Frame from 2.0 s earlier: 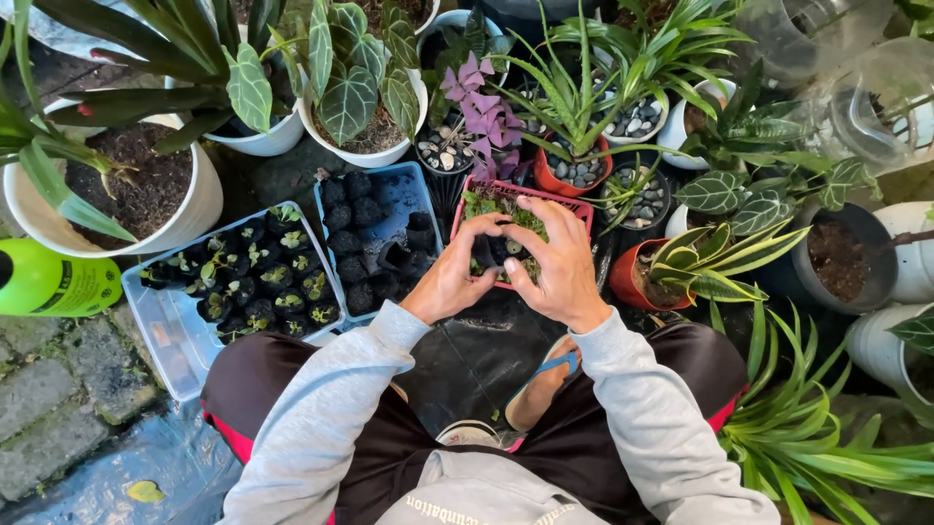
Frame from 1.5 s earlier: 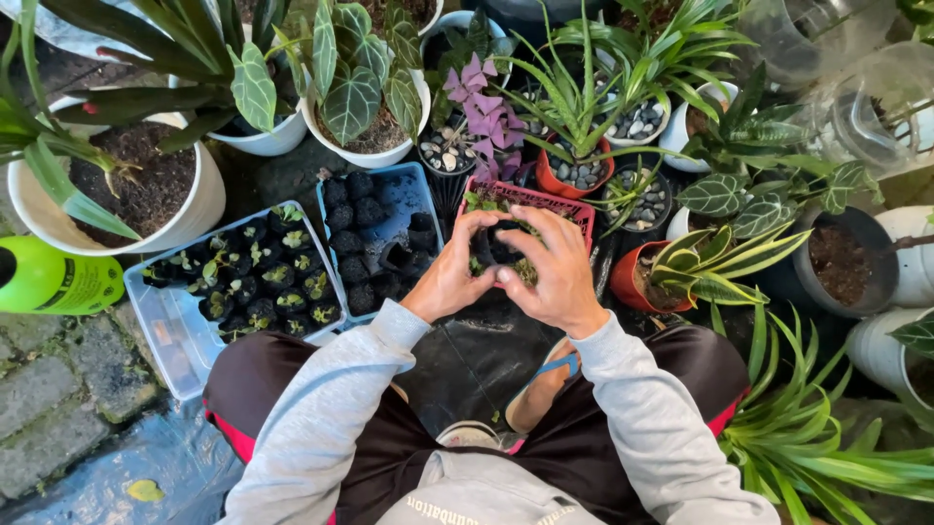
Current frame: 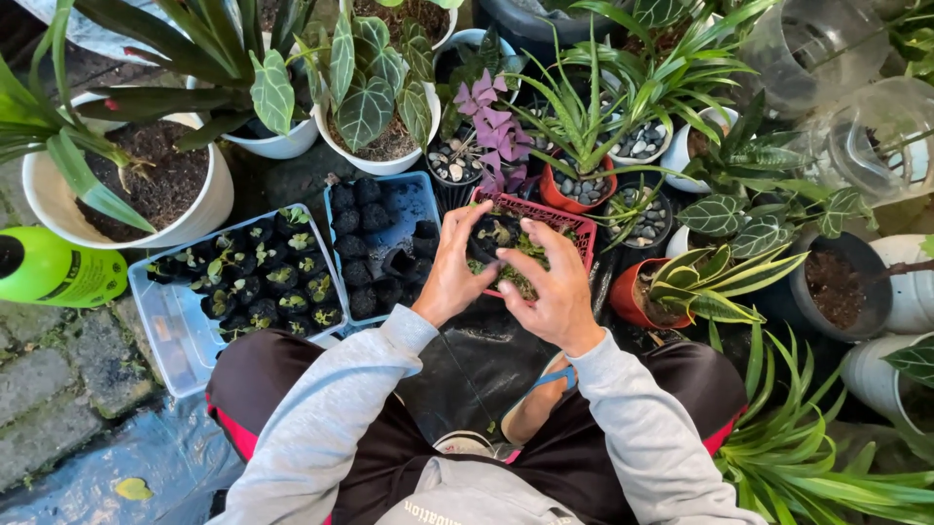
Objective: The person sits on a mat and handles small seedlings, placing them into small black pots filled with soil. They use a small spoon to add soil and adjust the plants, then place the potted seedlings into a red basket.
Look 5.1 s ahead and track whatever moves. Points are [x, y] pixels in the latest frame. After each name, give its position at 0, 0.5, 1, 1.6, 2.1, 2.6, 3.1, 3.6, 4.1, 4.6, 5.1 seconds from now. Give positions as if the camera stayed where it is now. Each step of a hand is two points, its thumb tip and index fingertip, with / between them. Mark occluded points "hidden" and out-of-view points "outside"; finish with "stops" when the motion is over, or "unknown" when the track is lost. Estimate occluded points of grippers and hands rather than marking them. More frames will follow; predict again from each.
left hand: [499, 265]/[492, 203] [502, 264]/[492, 209] [504, 270]/[496, 215] [505, 279]/[503, 216] [505, 275]/[504, 213] [512, 282]/[507, 221] [513, 276]/[504, 220] [507, 279]/[503, 219] [506, 276]/[502, 220] stops
right hand: [504, 278]/[503, 249] [508, 274]/[514, 237] [507, 273]/[517, 241] [505, 276]/[509, 235] [507, 276]/[516, 241] [515, 271]/[520, 247] [513, 281]/[509, 258] [494, 292]/[491, 261] [491, 291]/[491, 258] [491, 287]/[498, 245] [480, 293]/[488, 252]

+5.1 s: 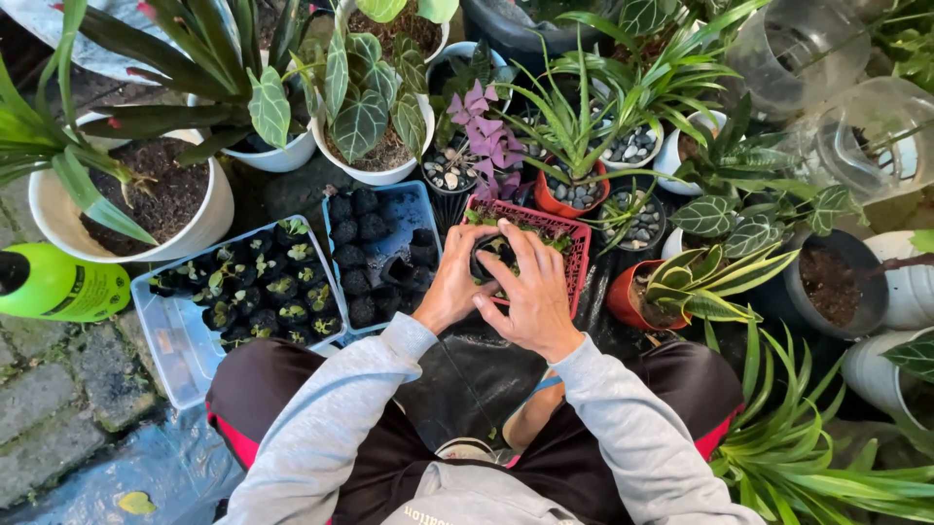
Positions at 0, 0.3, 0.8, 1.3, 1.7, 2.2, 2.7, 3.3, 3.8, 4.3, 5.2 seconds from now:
right hand: [473, 295]/[481, 256] [507, 282]/[507, 250] [497, 281]/[496, 245] [500, 278]/[507, 246] [497, 285]/[502, 258] [495, 296]/[491, 259] [488, 291]/[495, 254] [510, 273]/[516, 234] [494, 282]/[503, 246] [494, 285]/[504, 250] [487, 299]/[486, 260]

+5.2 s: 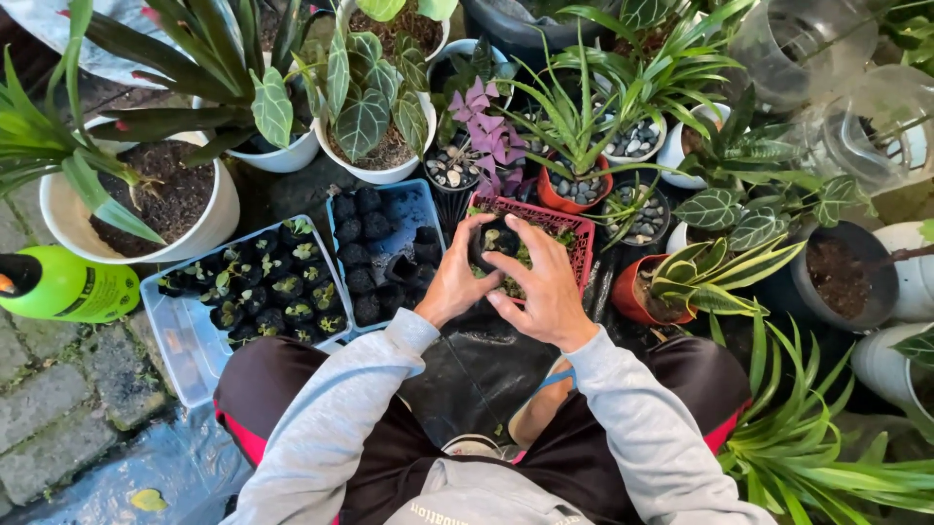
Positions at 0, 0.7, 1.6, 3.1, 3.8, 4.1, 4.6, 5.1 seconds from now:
left hand: [505, 269]/[494, 212] [507, 263]/[484, 214] [501, 282]/[495, 230] [513, 284]/[503, 230] [507, 281]/[496, 228] [507, 282]/[498, 229] [509, 283]/[497, 229] [498, 287]/[490, 233]
right hand: [488, 294]/[487, 256] [527, 252]/[531, 227] [492, 291]/[493, 266] [500, 282]/[509, 246] [487, 293]/[495, 253] [483, 294]/[495, 258] [498, 292]/[498, 256] [512, 279]/[524, 220]

